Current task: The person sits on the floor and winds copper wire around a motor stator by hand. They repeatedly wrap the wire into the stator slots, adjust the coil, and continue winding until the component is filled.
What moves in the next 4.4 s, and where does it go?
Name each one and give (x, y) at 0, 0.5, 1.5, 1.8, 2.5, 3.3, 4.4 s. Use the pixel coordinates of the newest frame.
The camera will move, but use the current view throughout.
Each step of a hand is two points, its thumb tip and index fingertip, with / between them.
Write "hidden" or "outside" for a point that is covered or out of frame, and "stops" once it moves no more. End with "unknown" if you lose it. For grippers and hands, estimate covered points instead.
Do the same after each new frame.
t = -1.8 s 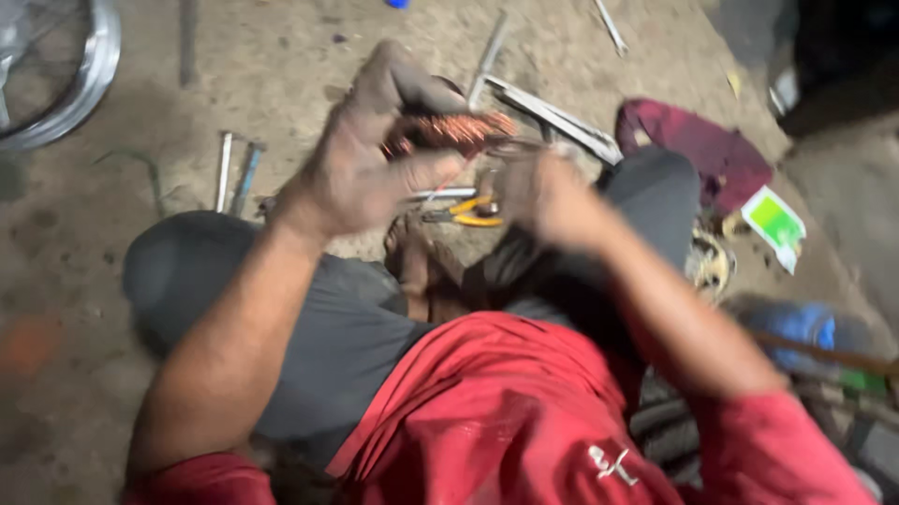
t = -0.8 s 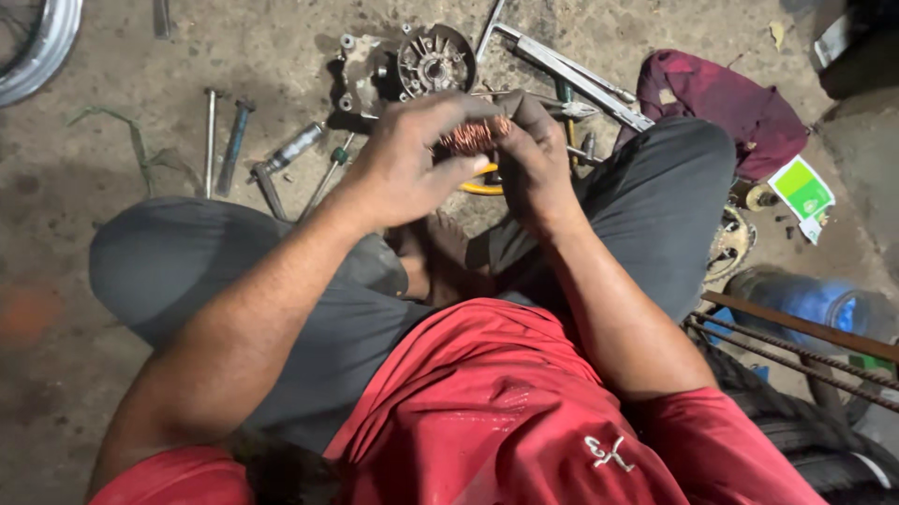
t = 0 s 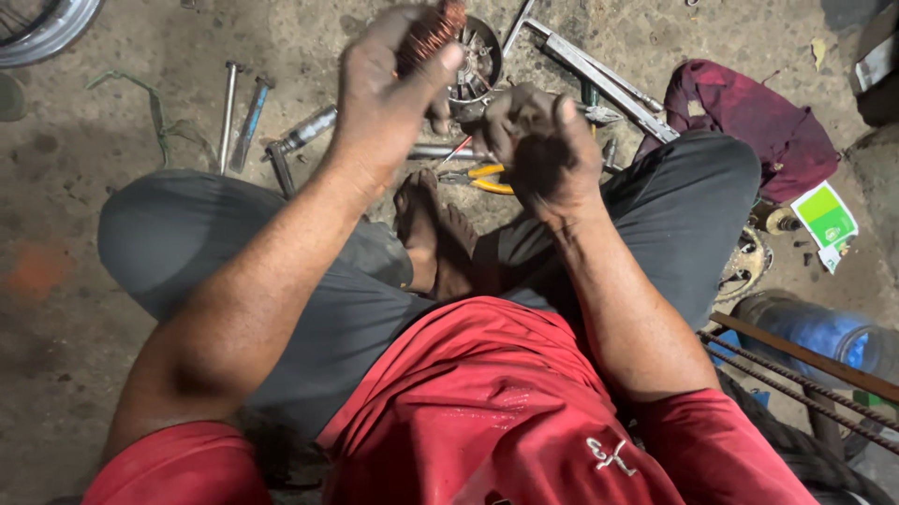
copper wire coil bundle: (433, 34) (379, 13) outside outside outside (459, 109) (424, 28)
left hand: (459, 52)/(454, 29) (414, 13)/(407, 10) outside outside (423, 31)/outside (472, 145)/(476, 62) (446, 57)/(437, 36)
right hand: (577, 99)/(501, 121) (572, 99)/(504, 141) (532, 112)/(526, 146) (506, 127)/(509, 134) (457, 138)/(453, 123) (563, 179)/(537, 146) (556, 93)/(539, 122)

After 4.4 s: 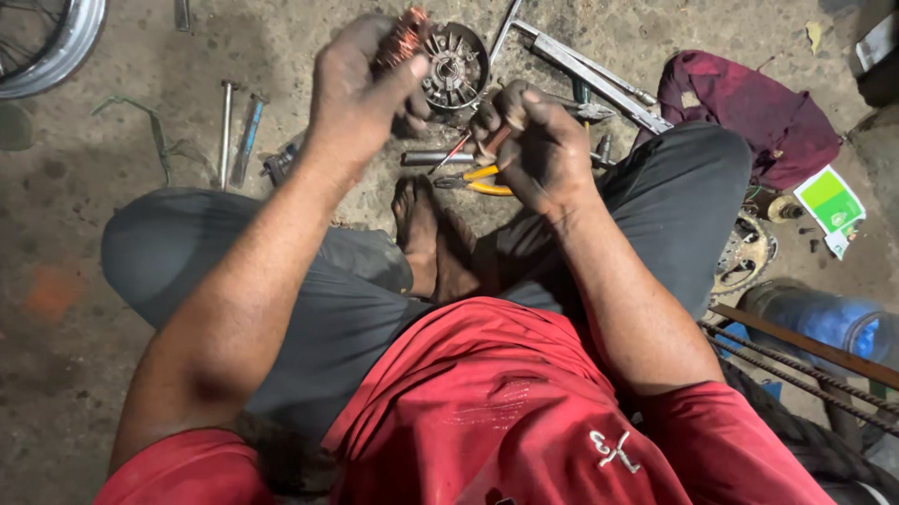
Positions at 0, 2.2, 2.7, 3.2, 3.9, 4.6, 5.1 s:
copper wire coil bundle: (403, 38) hidden hidden hidden (418, 69) (501, 152) (511, 195)
right hand: (531, 93)/(519, 123) (514, 102)/(499, 125) (511, 94)/(489, 129) (487, 132)/(496, 135) (540, 245)/(541, 236) (525, 206)/(541, 183) (572, 129)/(524, 126)

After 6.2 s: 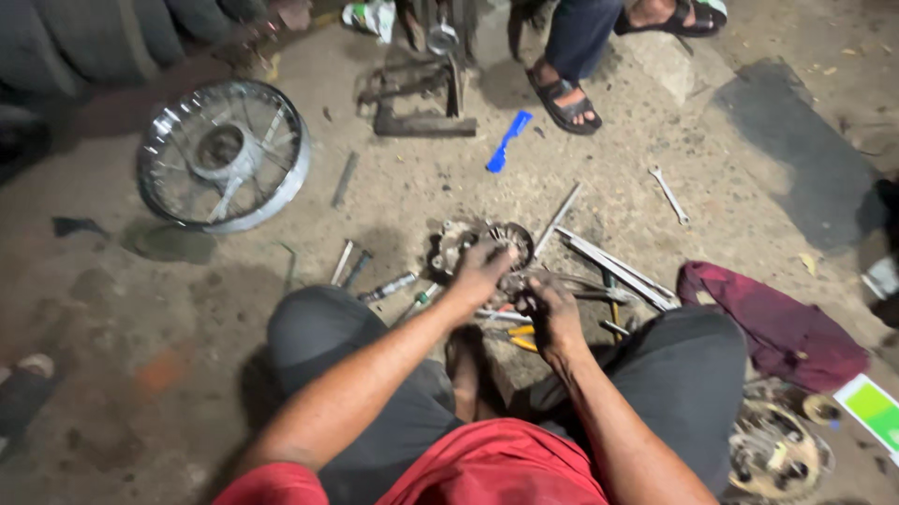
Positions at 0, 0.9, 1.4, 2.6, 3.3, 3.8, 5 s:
copper wire coil bundle: hidden (528, 217) (516, 185) (416, 145) hidden hidden (473, 191)
left hand: (518, 253)/(517, 253) (546, 221)/(531, 214) (530, 192)/(514, 185) (428, 143)/(412, 136) (387, 135)/(376, 141) unknown
right hand: (536, 285)/(532, 292) (576, 285)/(553, 288) (547, 281)/(547, 293) (523, 274)/(523, 288) (529, 268)/(513, 291) (536, 281)/(522, 297) (525, 299)/(522, 284)

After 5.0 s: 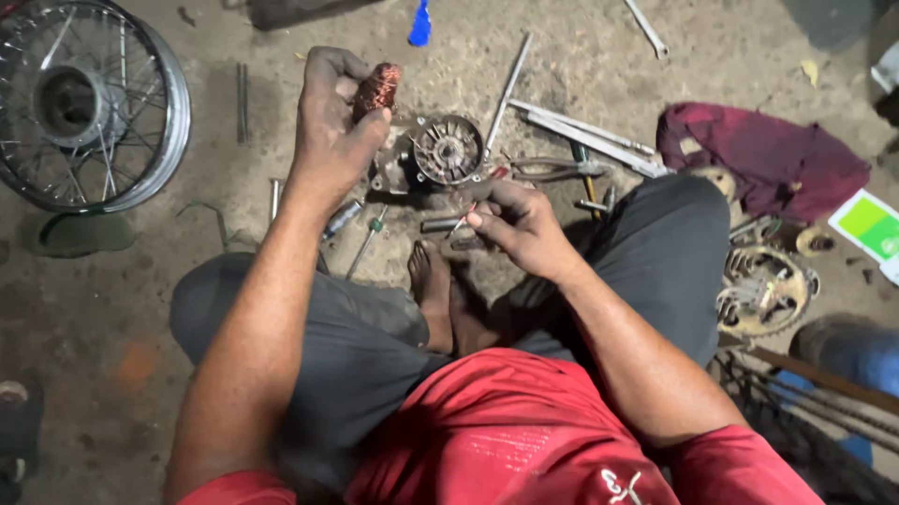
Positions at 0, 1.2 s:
copper wire coil bundle: (377, 91) (456, 179)
left hand: (386, 118)/(362, 78) (460, 201)/(458, 145)
right hand: (479, 217)/(472, 198) (497, 216)/(495, 216)

